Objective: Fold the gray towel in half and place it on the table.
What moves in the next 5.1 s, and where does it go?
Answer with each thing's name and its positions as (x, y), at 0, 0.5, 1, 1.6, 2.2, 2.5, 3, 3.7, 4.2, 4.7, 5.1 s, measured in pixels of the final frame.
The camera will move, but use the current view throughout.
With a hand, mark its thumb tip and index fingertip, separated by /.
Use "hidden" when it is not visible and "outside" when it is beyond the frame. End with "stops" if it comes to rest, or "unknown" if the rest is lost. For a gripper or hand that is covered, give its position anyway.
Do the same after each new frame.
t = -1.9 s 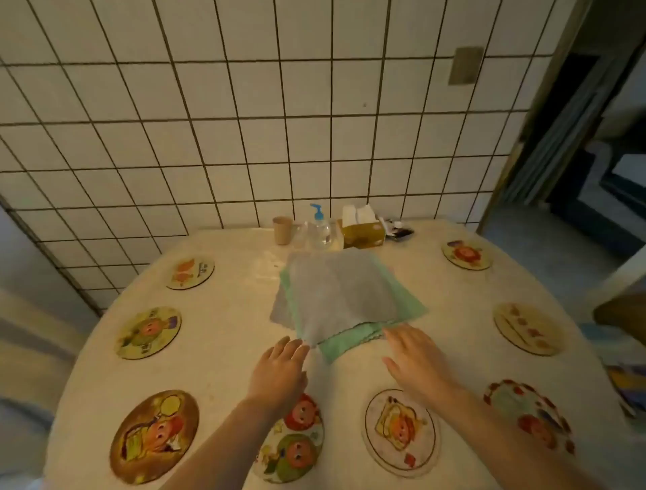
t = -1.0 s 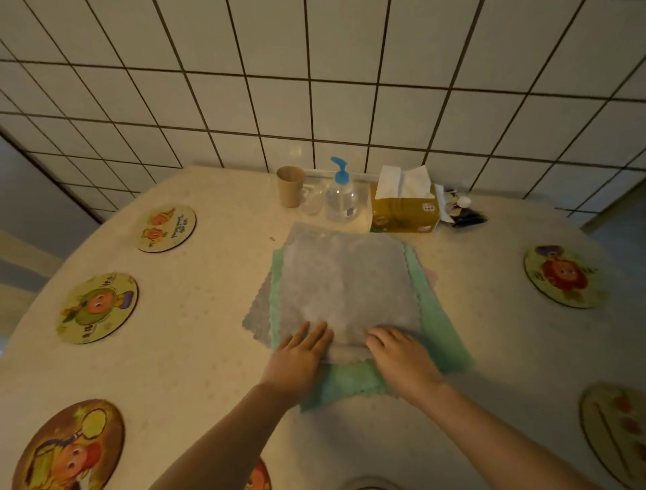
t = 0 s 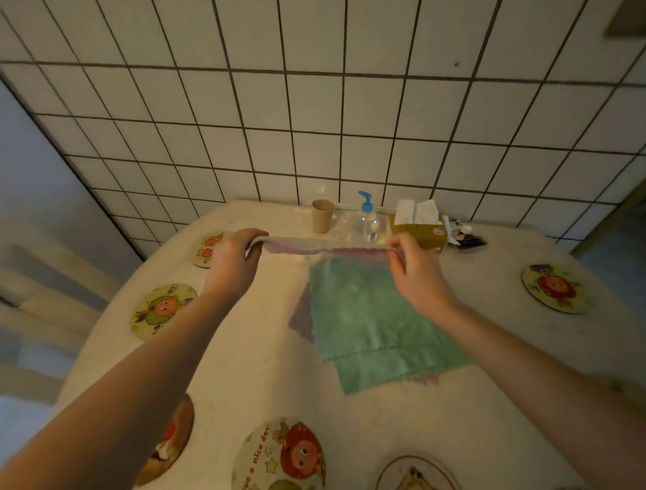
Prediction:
gray and purple towel: (325, 245) (178, 457) outside (208, 443) (213, 434) (207, 436) (200, 447) (204, 444) outside (185, 484) (179, 475)
left hand: (255, 243)/(263, 232) outside/(131, 470) outside (160, 414)/(155, 427) (163, 401)/(160, 415) (165, 433)/(165, 415) outside/(171, 478) outside/(240, 457) outside outside outside
right hand: (387, 250)/(386, 246) (265, 477)/(262, 469) outside (295, 407)/(297, 409) (295, 396)/(298, 404) (285, 410)/(289, 388) outside/(262, 488) outside/(265, 489) (303, 475)/(252, 480) (242, 461)/(258, 463) (229, 436)/(241, 446)

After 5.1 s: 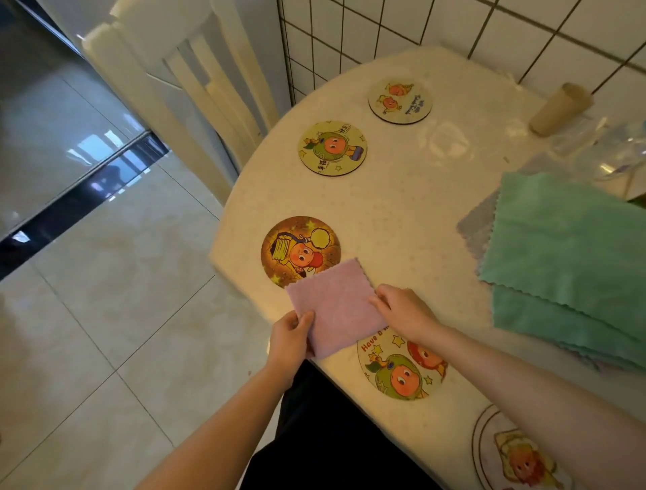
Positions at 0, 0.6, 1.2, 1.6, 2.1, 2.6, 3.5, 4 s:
gray and purple towel: (337, 307) (336, 310) (338, 313) (345, 310) (366, 202) (399, 104) (405, 105) (402, 100)
left hand: (308, 309)/(317, 315) (327, 344)/(326, 312) (314, 322)/(297, 317) (337, 311)/(330, 298) (338, 200)/(334, 204) (376, 73)/(373, 73) (382, 76)/(383, 74) (456, 167)/(460, 164)
right hand: (371, 296)/(382, 311) (383, 318)/(359, 281) (352, 277)/(332, 255) (359, 281)/(347, 268) (391, 174)/(394, 172) (427, 105)/(427, 101) (447, 130)/(449, 126) (520, 230)/(518, 225)

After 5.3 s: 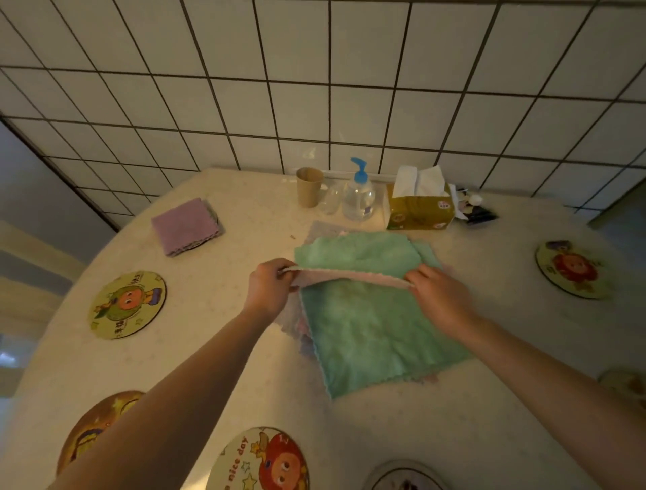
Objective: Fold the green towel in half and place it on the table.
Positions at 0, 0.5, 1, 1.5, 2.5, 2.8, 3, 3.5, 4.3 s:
green and pink towel: (355, 261) (259, 302) (240, 454) (243, 451) (249, 439) (249, 440) (240, 439) (251, 430) (240, 428)
left hand: (287, 275)/(299, 272) (155, 343)/(162, 328) outside (128, 477)/(123, 481) (160, 409)/(154, 420) (179, 452)/(191, 411) outside/(233, 469) outside outside
right hand: (415, 293)/(408, 287) (320, 344)/(320, 336) outside (296, 473)/(297, 472) (311, 409)/(309, 417) (308, 406)/(313, 405) (263, 488)/(245, 455) outside outside

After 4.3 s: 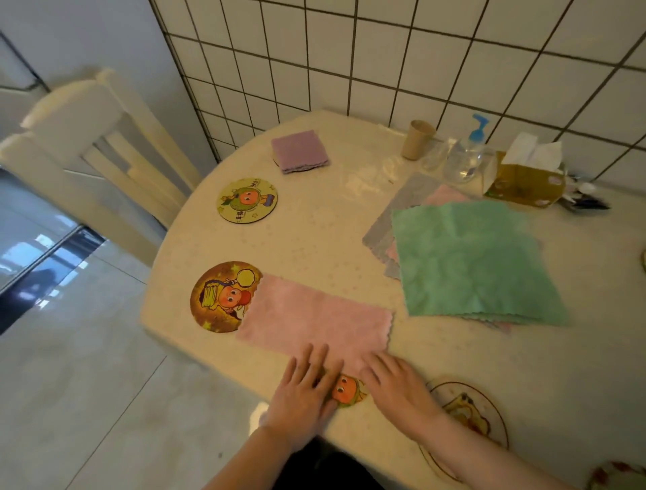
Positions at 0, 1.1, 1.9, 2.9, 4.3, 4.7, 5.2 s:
green and pink towel: (315, 324) (330, 366) (315, 338) (315, 336) (253, 205) (256, 207) (249, 199)
left hand: (336, 409)/(334, 370) (335, 420)/(348, 384) (285, 331)/(288, 339) (295, 344)/(289, 350) (224, 177)/(223, 173) (231, 193)/(236, 185) (273, 223)/(281, 208)
right hand: (378, 392)/(366, 379) (393, 365)/(348, 365) (339, 314)/(342, 320) (335, 307)/(315, 290) (268, 197)/(273, 194) (272, 206)/(278, 202) (329, 232)/(325, 227)

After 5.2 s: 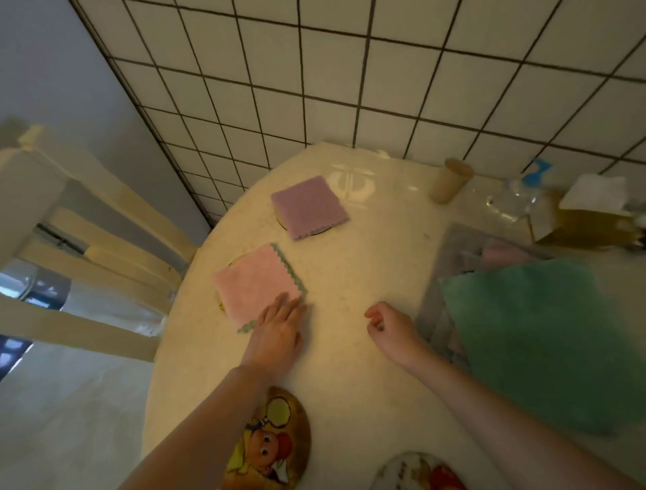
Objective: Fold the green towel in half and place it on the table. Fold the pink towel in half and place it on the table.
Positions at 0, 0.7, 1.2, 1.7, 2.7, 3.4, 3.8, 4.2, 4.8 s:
green and pink towel: (545, 338) (519, 329) (509, 321) (508, 307) outside outside outside outside (412, 464)
left hand: (302, 329)/(306, 301) (527, 444)/(532, 402) (531, 425)/(521, 399) (510, 375)/(521, 370) outside (354, 483)/outside (357, 456)/(358, 463) (359, 449)/(354, 437) (368, 426)/(365, 420)
right hand: (373, 327)/(366, 318) (612, 438)/(615, 419) (610, 395)/(603, 393) (633, 387)/(630, 380) outside outside outside outside outside

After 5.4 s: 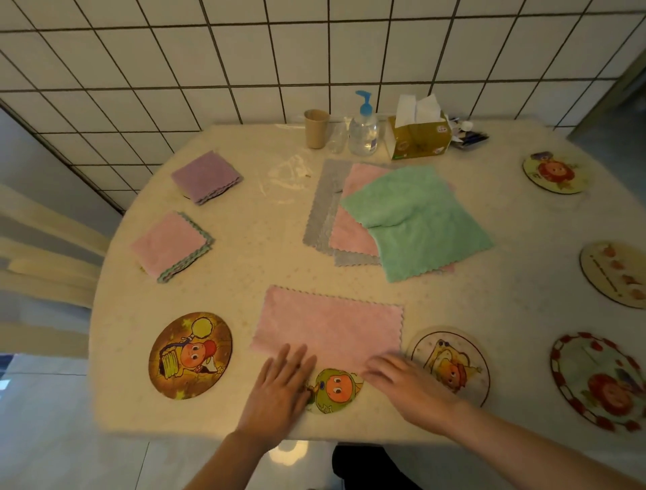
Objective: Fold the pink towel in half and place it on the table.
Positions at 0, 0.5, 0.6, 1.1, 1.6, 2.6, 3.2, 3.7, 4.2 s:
green and pink towel: (329, 328) (330, 329) (330, 328) (321, 322) (331, 359) (308, 329) (309, 330) (269, 329) (180, 363)
left hand: (308, 393)/(311, 359) (268, 381)/(257, 359) (284, 380)/(274, 355) (355, 364)/(349, 346) (325, 402)/(331, 377) (282, 340)/(279, 352) (289, 340)/(282, 348) (245, 342)/(250, 323) (154, 382)/(146, 362)
right hand: (406, 383)/(358, 365) (409, 401)/(377, 371) (413, 403)/(378, 371) (359, 349)/(349, 347) (396, 365)/(360, 359) (335, 312)/(344, 321) (320, 305)/(325, 294) (283, 308)/(272, 289) (205, 317)/(196, 312)

